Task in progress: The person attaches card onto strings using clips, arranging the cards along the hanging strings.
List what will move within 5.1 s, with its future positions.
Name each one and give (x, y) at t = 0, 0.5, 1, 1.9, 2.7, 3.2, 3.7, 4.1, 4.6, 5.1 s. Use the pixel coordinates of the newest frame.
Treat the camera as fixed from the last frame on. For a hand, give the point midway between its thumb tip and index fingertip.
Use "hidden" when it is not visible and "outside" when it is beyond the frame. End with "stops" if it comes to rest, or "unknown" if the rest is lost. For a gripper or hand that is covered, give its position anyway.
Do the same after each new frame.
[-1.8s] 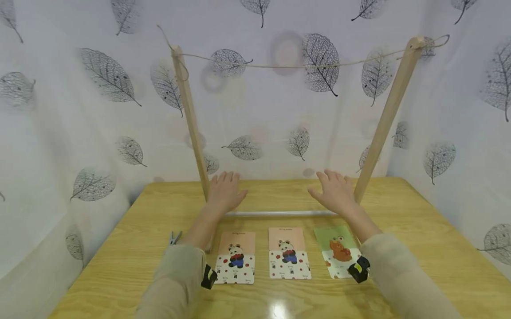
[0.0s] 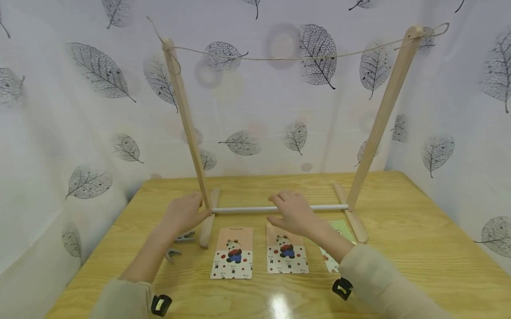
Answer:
peach panda card: (233, 253) (233, 253) (233, 253) (233, 253) (233, 253) (235, 250) (236, 240) (238, 231) (241, 225) (244, 221)
gray clip: (186, 237) (186, 237) (186, 237) (193, 236) (192, 235) (190, 232) hidden hidden hidden (193, 209)
left hand: (205, 211) (195, 218) (193, 229) (190, 239) (189, 239) (189, 236) (190, 230) (187, 227) (187, 214) (195, 204)
right hand: (269, 210) (252, 218) (242, 226) (238, 236) (241, 236) (238, 233) (240, 218) (244, 209) (248, 199) (251, 194)

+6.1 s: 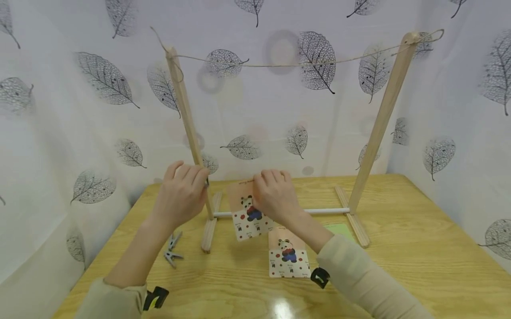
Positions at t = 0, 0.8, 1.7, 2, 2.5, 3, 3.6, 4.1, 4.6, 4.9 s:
peach panda card: (251, 210) (250, 199) (250, 180) (251, 175) (251, 169) (249, 162) stops
gray clip: (206, 181) (213, 154) (206, 127) (204, 115) (200, 102) (196, 86) (196, 73) (198, 69) (202, 62) (204, 60)
left hand: (203, 178) (209, 150) (201, 123) (199, 112) (195, 98) (192, 81) (192, 66) (190, 60) (188, 56) (191, 53)
right hand: (257, 184) (257, 173) (259, 157) (259, 150) (260, 145) (258, 138) stops

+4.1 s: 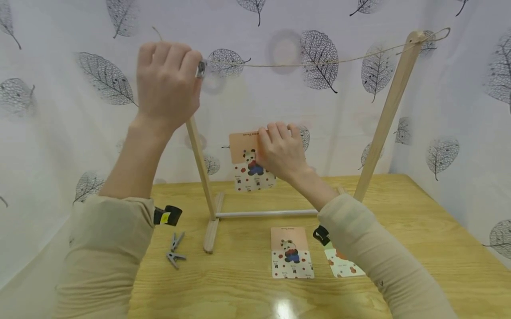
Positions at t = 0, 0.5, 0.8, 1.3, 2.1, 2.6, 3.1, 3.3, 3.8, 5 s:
peach panda card: (252, 161) (252, 162) (252, 161) (253, 160) (247, 130) (243, 116) (240, 109) (238, 108) (244, 106) (239, 102)
gray clip: (200, 69) (204, 63) (206, 61) (211, 66) (213, 70) (215, 72) (214, 74) (213, 74) (214, 72) (209, 63)
left hand: (192, 60) (190, 56) (193, 53) (201, 58) (206, 61) (207, 61) (205, 62) (204, 62) (204, 62) (205, 57)
right hand: (262, 137) (261, 138) (260, 137) (261, 136) (258, 105) (256, 88) (254, 82) (250, 78) (257, 78) (254, 75)

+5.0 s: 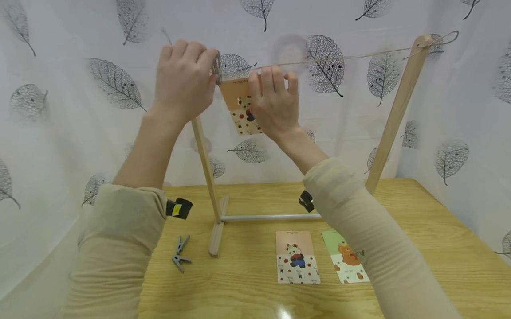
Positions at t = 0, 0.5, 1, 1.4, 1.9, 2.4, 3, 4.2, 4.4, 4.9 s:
peach panda card: (245, 106) (239, 120) (233, 118) stops
left hand: (213, 63) (211, 77) (214, 112) (215, 126) (207, 146) (192, 171) (189, 197) (186, 234) (188, 233) (184, 238)
right hand: (260, 80) (250, 94) (248, 105) (252, 117) (269, 146) (284, 175) (292, 206) (294, 238) stops

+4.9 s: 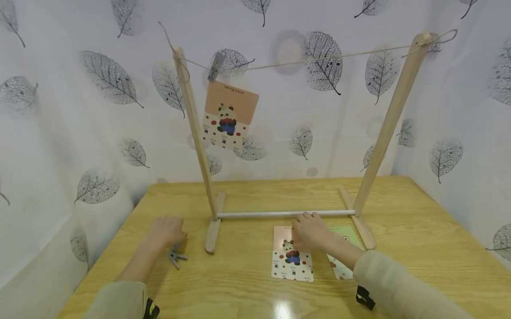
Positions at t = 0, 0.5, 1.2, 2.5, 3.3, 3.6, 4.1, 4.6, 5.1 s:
peach panda card: (292, 253) (293, 252) (293, 248) (296, 231) (303, 208) (305, 200) (310, 188) (312, 177) (317, 163)
gray clip: (176, 245) hidden hidden hidden (193, 202) (201, 197) (219, 184) (233, 168) (237, 146)
left hand: (180, 236) (179, 237) (179, 238) (174, 221) (194, 200) (201, 194) (217, 184) (226, 165) (229, 141)
right hand: (293, 237) (295, 236) (292, 230) (298, 209) (307, 184) (310, 178) (317, 167) (321, 156) (329, 141)

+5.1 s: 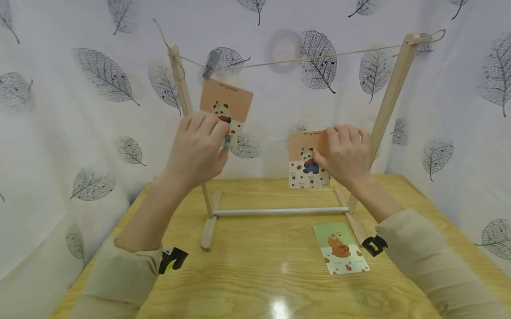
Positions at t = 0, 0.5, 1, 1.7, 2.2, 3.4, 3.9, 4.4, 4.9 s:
peach panda card: (309, 160) (309, 147) (309, 132) (306, 122) (303, 124) (302, 125) (302, 124) (303, 113) (298, 104)
gray clip: (227, 142) (236, 124) (247, 104) (256, 79) (260, 67) (263, 70) (269, 71) (278, 73) (279, 74)
left hand: (223, 139) (231, 119) (242, 99) (253, 75) (254, 64) (258, 67) (260, 63) (272, 66) (272, 65)
right hand: (323, 138) (323, 126) (324, 109) (320, 97) (318, 99) (316, 101) (315, 99) (320, 88) (316, 78)

